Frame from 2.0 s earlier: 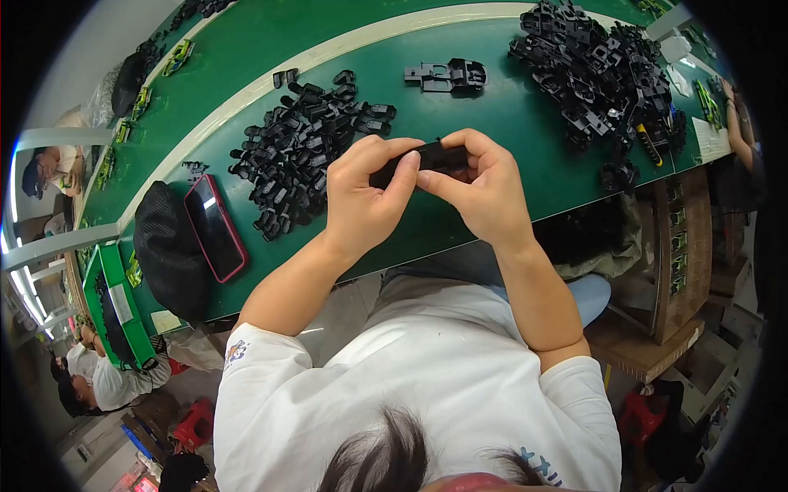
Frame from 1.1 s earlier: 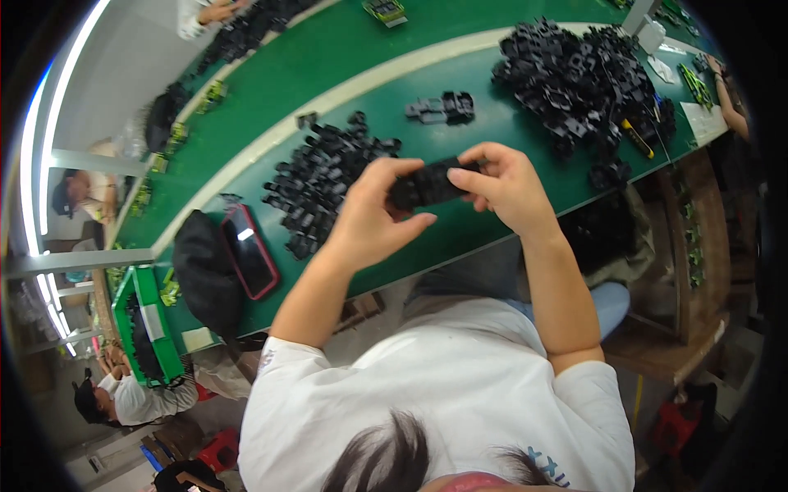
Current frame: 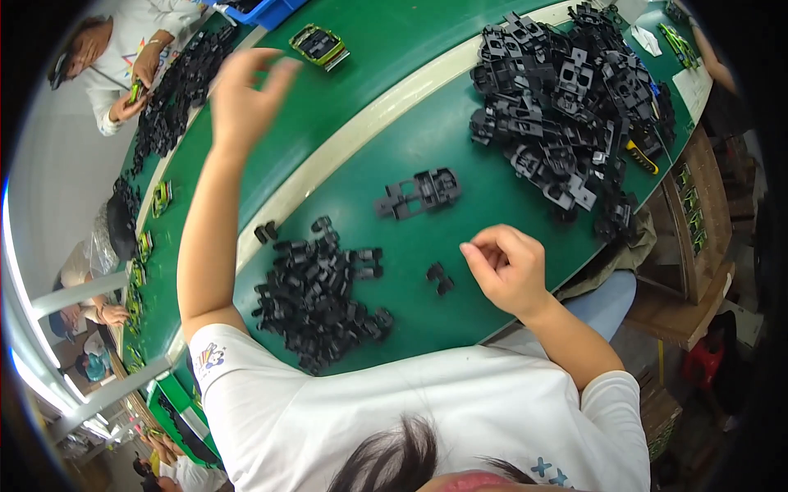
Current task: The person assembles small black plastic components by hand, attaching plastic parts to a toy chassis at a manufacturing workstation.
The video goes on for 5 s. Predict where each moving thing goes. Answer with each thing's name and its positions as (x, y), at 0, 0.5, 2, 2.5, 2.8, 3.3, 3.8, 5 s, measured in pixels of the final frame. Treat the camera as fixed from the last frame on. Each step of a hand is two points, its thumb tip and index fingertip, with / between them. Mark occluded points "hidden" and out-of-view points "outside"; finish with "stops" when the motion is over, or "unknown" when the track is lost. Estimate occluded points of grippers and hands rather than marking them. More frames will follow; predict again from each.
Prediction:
black plastic toy chassis: (419, 194) (343, 201) (404, 318) (398, 314) (405, 309) (407, 304) (412, 305) (158, 95)
left hand: (295, 67)/(276, 52) (359, 154)/(330, 118) (371, 300)/(365, 275) (353, 301)/(355, 278) (406, 303)/(372, 275) (405, 306)/(370, 282) (402, 305)/(374, 279) (176, 81)/(145, 110)
right hand: (468, 243)/(477, 248) (464, 246)/(472, 239) (423, 321)/(396, 307) (414, 318)/(410, 268) (421, 295)/(423, 277) (424, 301)/(422, 275) (430, 304)/(424, 274) (461, 219)/(468, 212)

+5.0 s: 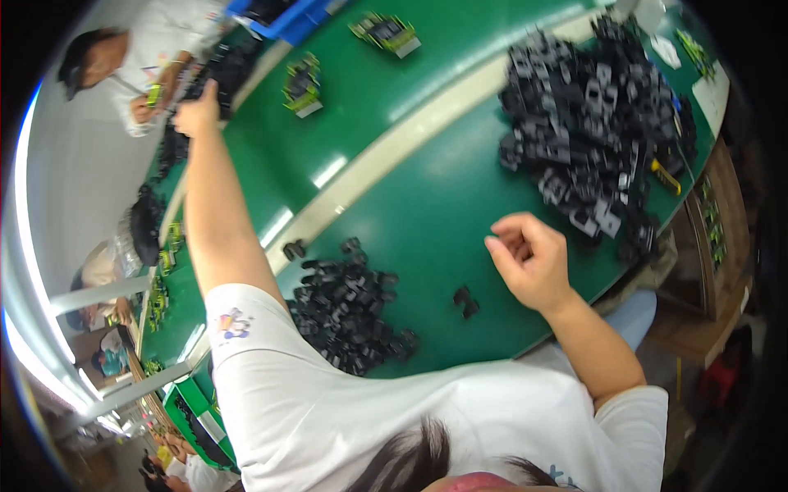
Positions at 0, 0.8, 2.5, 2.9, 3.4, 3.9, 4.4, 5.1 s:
small black plastic seat piece: (465, 301) (456, 310) (468, 330) (469, 328) (471, 324) (474, 334) stops
left hand: (212, 84)/(181, 109) (426, 187)/(411, 160) (481, 338)/(470, 310) (477, 334)/(467, 305) (477, 332)/(467, 301) (476, 339)/(465, 305) (485, 344)/(478, 304) (477, 336)/(475, 307)
right hand: (491, 239)/(498, 232) (464, 310)/(451, 296) (482, 323)/(485, 303) (485, 324)/(483, 303) (490, 322)/(482, 298) (498, 329)/(490, 294) (496, 345)/(495, 332) (491, 340)/(494, 311)

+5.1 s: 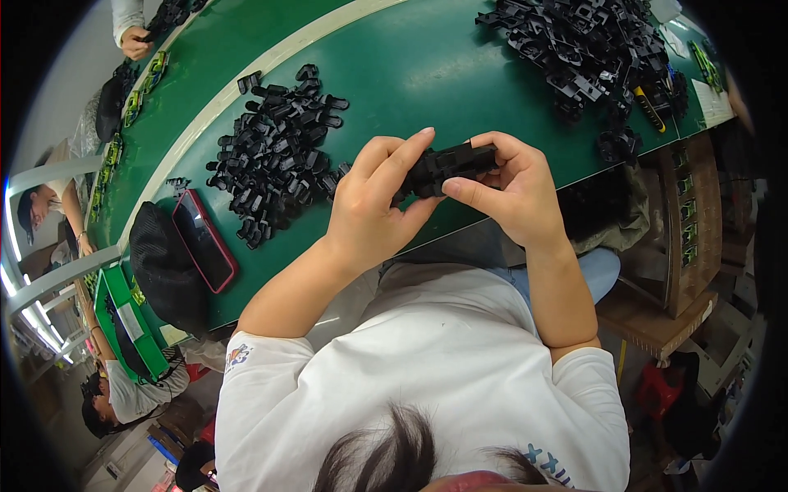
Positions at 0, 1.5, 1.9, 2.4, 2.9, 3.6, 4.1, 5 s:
black plastic toy chassis: (443, 169) (448, 173) (444, 176) (435, 172) (429, 165) (425, 164) stops
small black plastic seat piece: (430, 176) (433, 180) (432, 179) hidden hidden hidden hidden (414, 165)
left hand: (429, 192)/(431, 131) (430, 197)/(437, 142) (440, 203)/(439, 136) (455, 199)/(430, 135) (451, 188)/(428, 143) (452, 195)/(420, 140) (449, 196)/(417, 135) (438, 187)/(411, 129)
right hand: (446, 186)/(453, 157) (442, 190)/(458, 153) (480, 153)/(455, 146) (459, 145)/(443, 148) (451, 147)/(437, 147) (445, 148)/(434, 143) (440, 163)/(443, 152) (455, 154)/(461, 146)

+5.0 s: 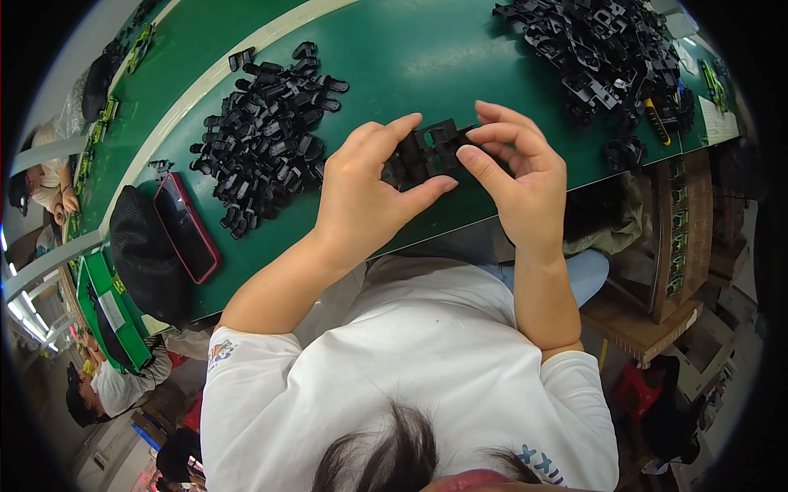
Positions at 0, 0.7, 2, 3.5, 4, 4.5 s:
left hand: (439, 182)/(416, 119) (424, 184)/(416, 123) unknown
right hand: (462, 149)/(468, 140) (456, 173)/(455, 157) (454, 174)/(454, 160) (453, 182)/(452, 151) (445, 178)/(456, 145) (447, 162)/(457, 137)

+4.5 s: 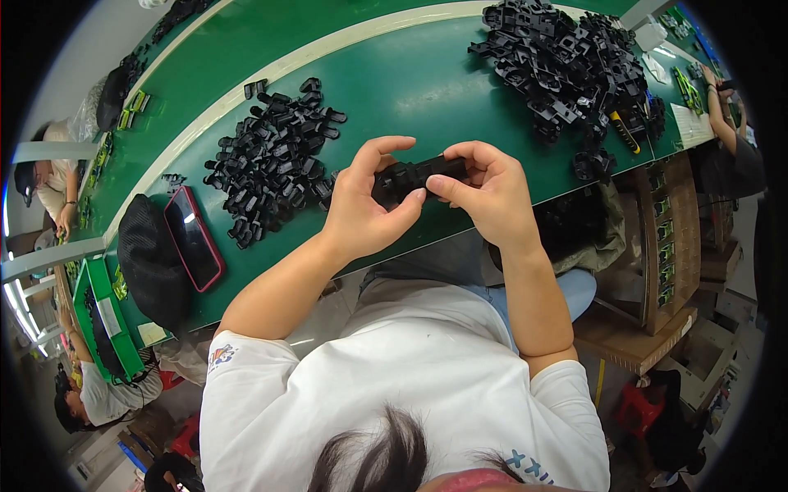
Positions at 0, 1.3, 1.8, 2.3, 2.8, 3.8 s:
black plastic toy chassis: (419, 177) (199, 33) hidden hidden hidden hidden
black plastic toy chassis: hidden hidden hidden (448, 26) (330, 73) (443, 163)
left hand: (417, 193)/(407, 144) (207, 32)/(188, 38) outside (432, 24)/(438, 14) (343, 51)/(348, 46) (438, 189)/(441, 139)
right hand: (428, 181)/(438, 161) (438, 163)/(446, 159) (431, 157)/(441, 162) (439, 148)/(447, 149) (360, 186)/(353, 178) (481, 157)/(475, 155)

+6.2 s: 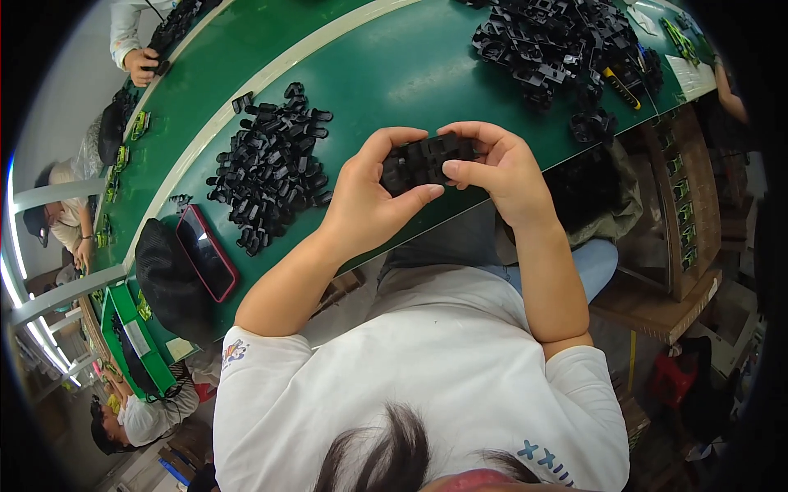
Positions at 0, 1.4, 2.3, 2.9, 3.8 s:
black plastic toy chassis: (428, 162) (177, 31) hidden hidden hidden
black plastic toy chassis: outside outside outside (373, 117) (280, 91)
left hand: (433, 190)/(419, 140) (188, 29)/(170, 27) outside (383, 101)/(380, 67) (238, 104)/(245, 98)
right hand: (442, 165)/(440, 138) (417, 134)/(427, 120) (415, 123)/(419, 120) (379, 85)/(379, 72) (348, 116)/(339, 105)

